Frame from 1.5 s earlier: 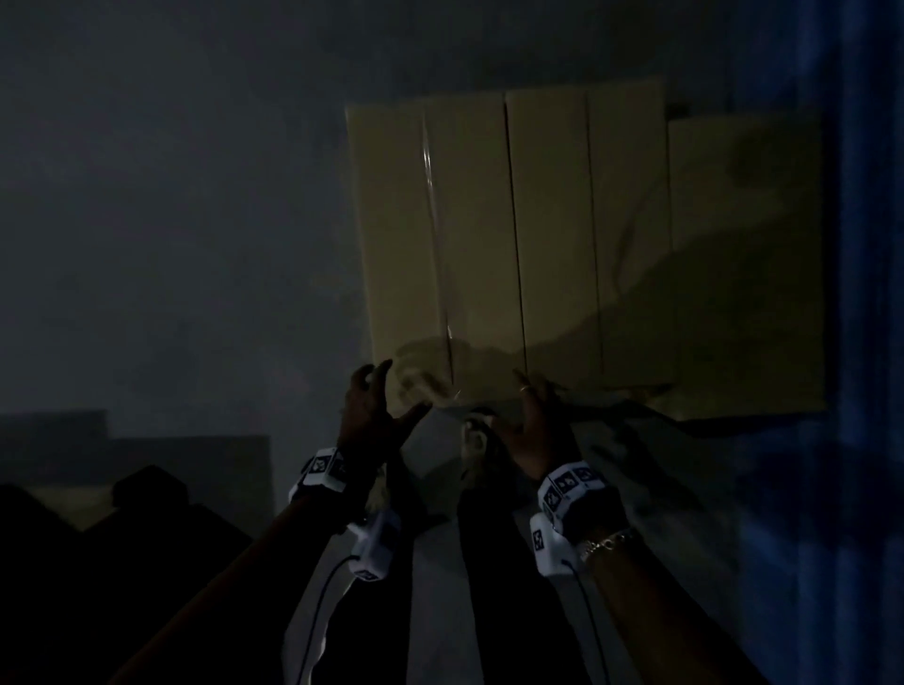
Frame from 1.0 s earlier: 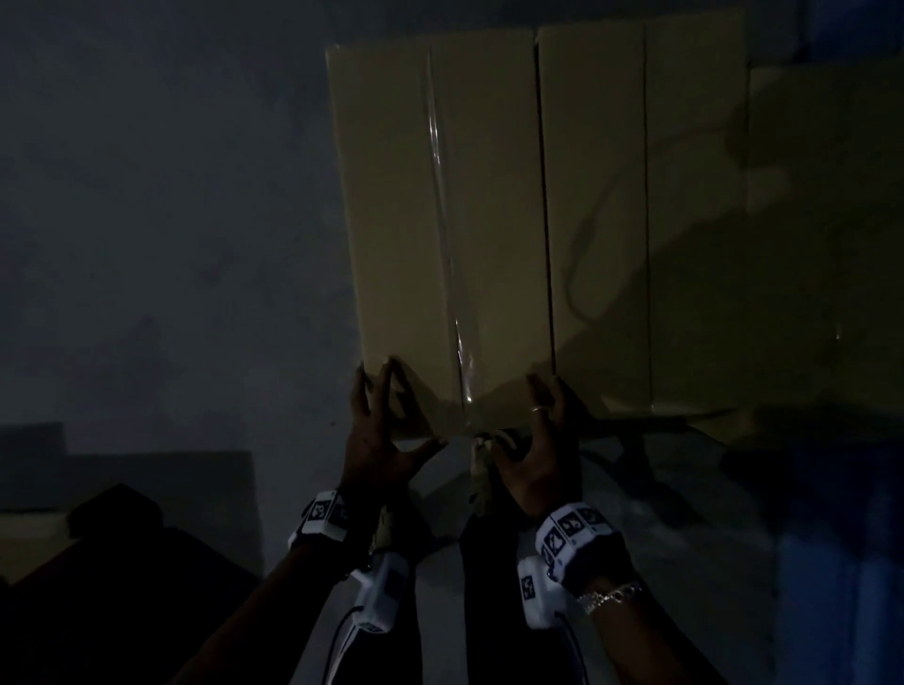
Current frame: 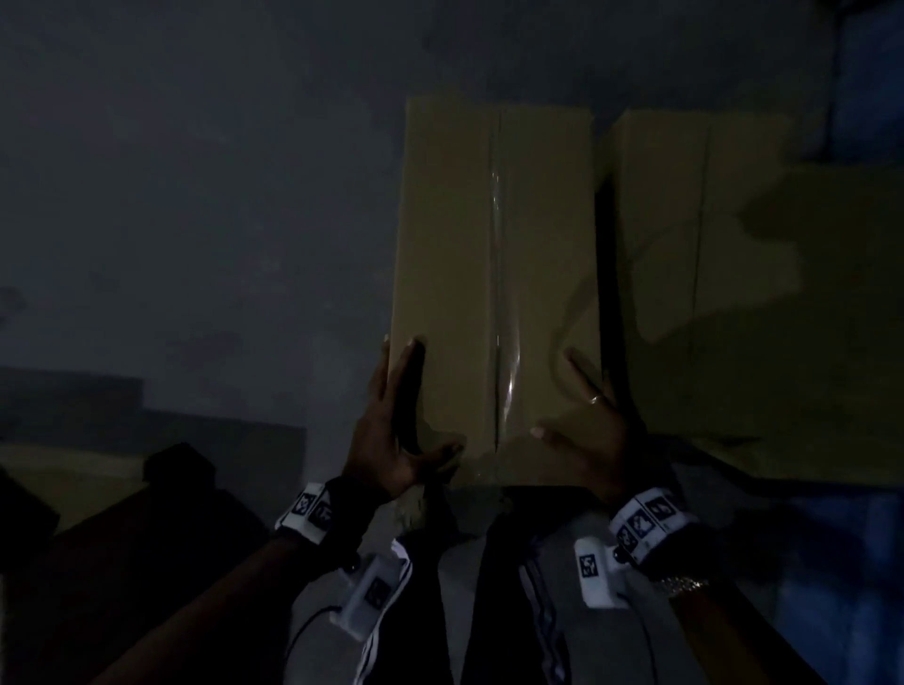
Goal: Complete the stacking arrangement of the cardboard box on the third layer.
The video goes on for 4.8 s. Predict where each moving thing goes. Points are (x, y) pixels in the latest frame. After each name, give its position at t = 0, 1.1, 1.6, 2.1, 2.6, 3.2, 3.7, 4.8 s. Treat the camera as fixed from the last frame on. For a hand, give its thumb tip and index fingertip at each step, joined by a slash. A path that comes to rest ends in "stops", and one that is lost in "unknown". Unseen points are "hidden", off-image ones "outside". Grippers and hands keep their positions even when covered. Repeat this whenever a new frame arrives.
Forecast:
cardboard box with clear tape: (499, 290) hidden hidden hidden hidden hidden outside outside

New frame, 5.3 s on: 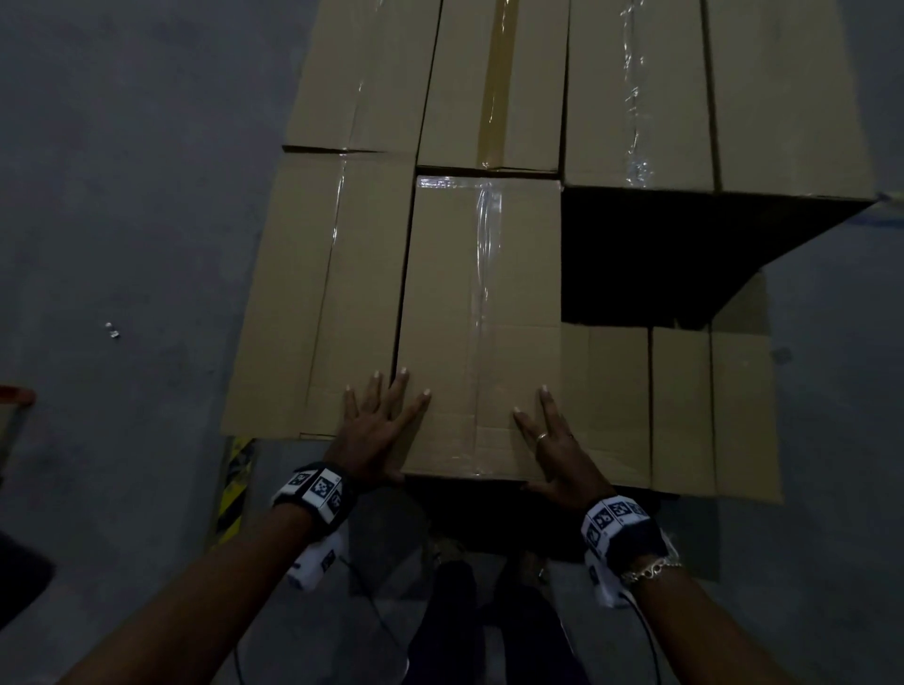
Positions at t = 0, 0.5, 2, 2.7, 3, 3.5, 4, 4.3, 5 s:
left hand: (407, 487)/(421, 390) (396, 478)/(419, 387) (380, 464)/(410, 398) (443, 486)/(426, 423) (569, 556)/(550, 492) outside outside outside outside
right hand: (520, 486)/(518, 404) (518, 484)/(514, 405) (520, 470)/(507, 407) (523, 492)/(532, 446) (622, 546)/(635, 500) outside outside outside outside

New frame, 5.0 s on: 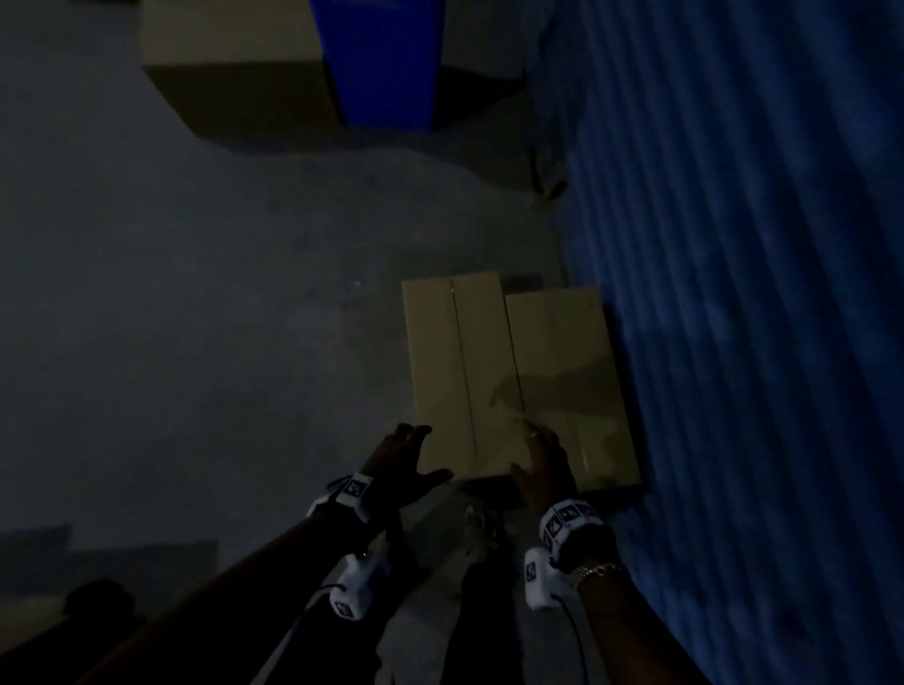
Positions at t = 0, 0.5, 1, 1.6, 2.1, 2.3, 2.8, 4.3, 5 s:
cardboard box with dark seam: (465, 374) (462, 368) (457, 371) (443, 378) (363, 371) (209, 405) outside hidden outside
left hand: (452, 469)/(429, 423) (457, 483)/(440, 434) (438, 469)/(421, 417) (437, 460)/(408, 412) (420, 554)/(323, 470) outside/(156, 595) unknown
right hand: (513, 465)/(523, 423) (487, 459)/(511, 435) (471, 453)/(495, 411) (470, 445)/(484, 403) (469, 487)/(460, 384) (388, 569)/(346, 399) unknown

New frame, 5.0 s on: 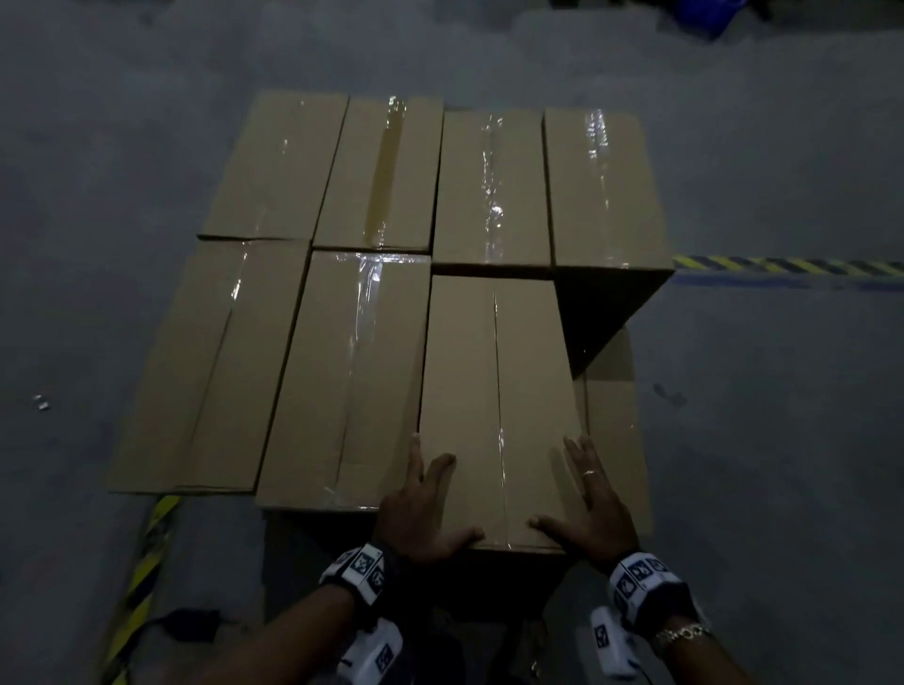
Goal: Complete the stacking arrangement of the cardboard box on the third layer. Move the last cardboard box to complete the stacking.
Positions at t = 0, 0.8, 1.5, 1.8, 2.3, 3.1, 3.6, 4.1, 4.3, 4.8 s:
cardboard box with dark seam: (500, 407) (491, 407) (492, 390) stops
left hand: (485, 531)/(450, 454) (441, 576)/(441, 502) (427, 533)/(441, 460) (429, 527)/(444, 461) (419, 518)/(441, 459) (554, 630)/(542, 549) outside outside unknown
right hand: (533, 521)/(567, 438) (525, 550)/(542, 461) (545, 542)/(531, 469) (547, 539)/(526, 471) (535, 534)/(528, 469) (605, 598)/(619, 521) outside outside unknown

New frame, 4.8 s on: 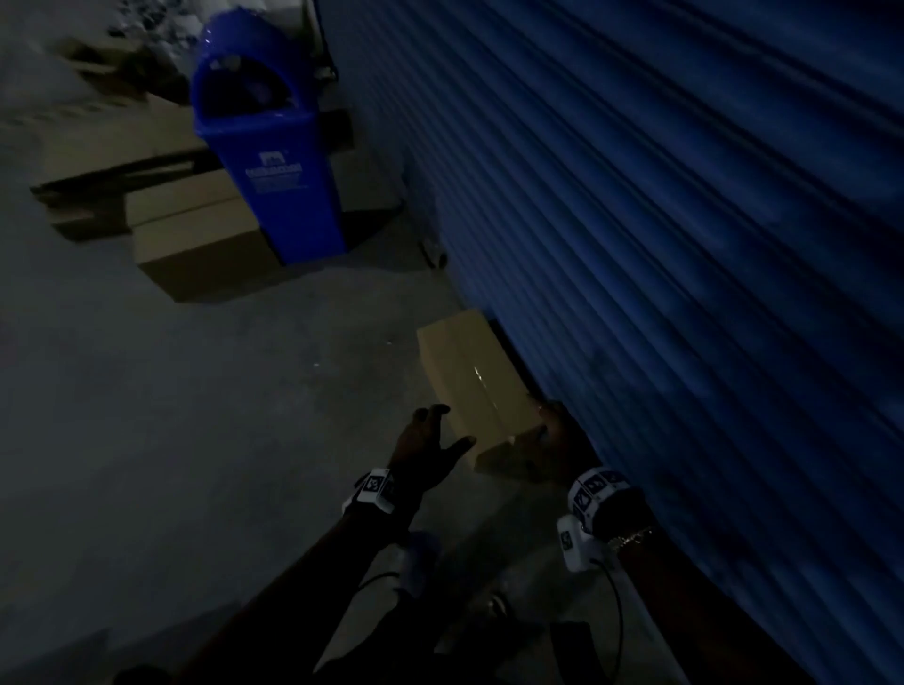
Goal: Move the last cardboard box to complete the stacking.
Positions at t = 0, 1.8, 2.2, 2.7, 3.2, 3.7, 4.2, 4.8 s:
cardboard box with clear tape: (480, 379) hidden (471, 395) (412, 380) (208, 416) outside outside outside

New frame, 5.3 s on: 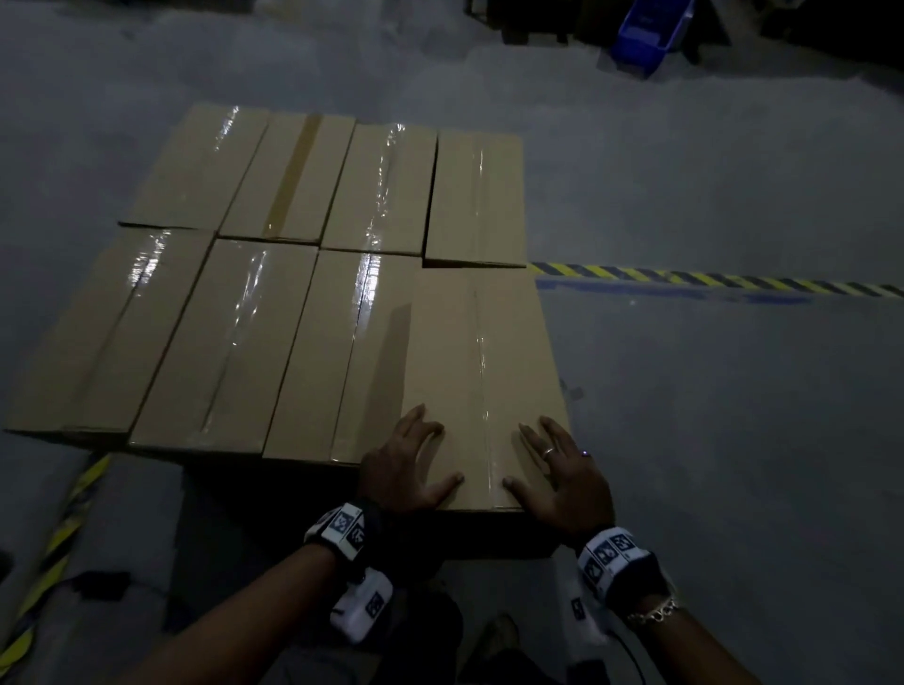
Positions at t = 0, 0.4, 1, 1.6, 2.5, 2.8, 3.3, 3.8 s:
cardboard box with clear tape: (482, 384) (476, 384) (471, 388) (471, 384) (470, 364) stops
left hand: (463, 480)/(444, 436) (458, 476)/(442, 436) (435, 509)/(430, 466) (411, 520)/(426, 439) (406, 488)/(422, 422) (408, 484)/(421, 420) (412, 485)/(415, 425) (426, 481)/(415, 432)
right hand: (506, 481)/(522, 430) (493, 477)/(507, 434) (496, 497)/(508, 444) (502, 522)/(495, 443) (507, 494)/(492, 429) (511, 492)/(494, 428) (519, 490)/(509, 437) (500, 492)/(503, 461)

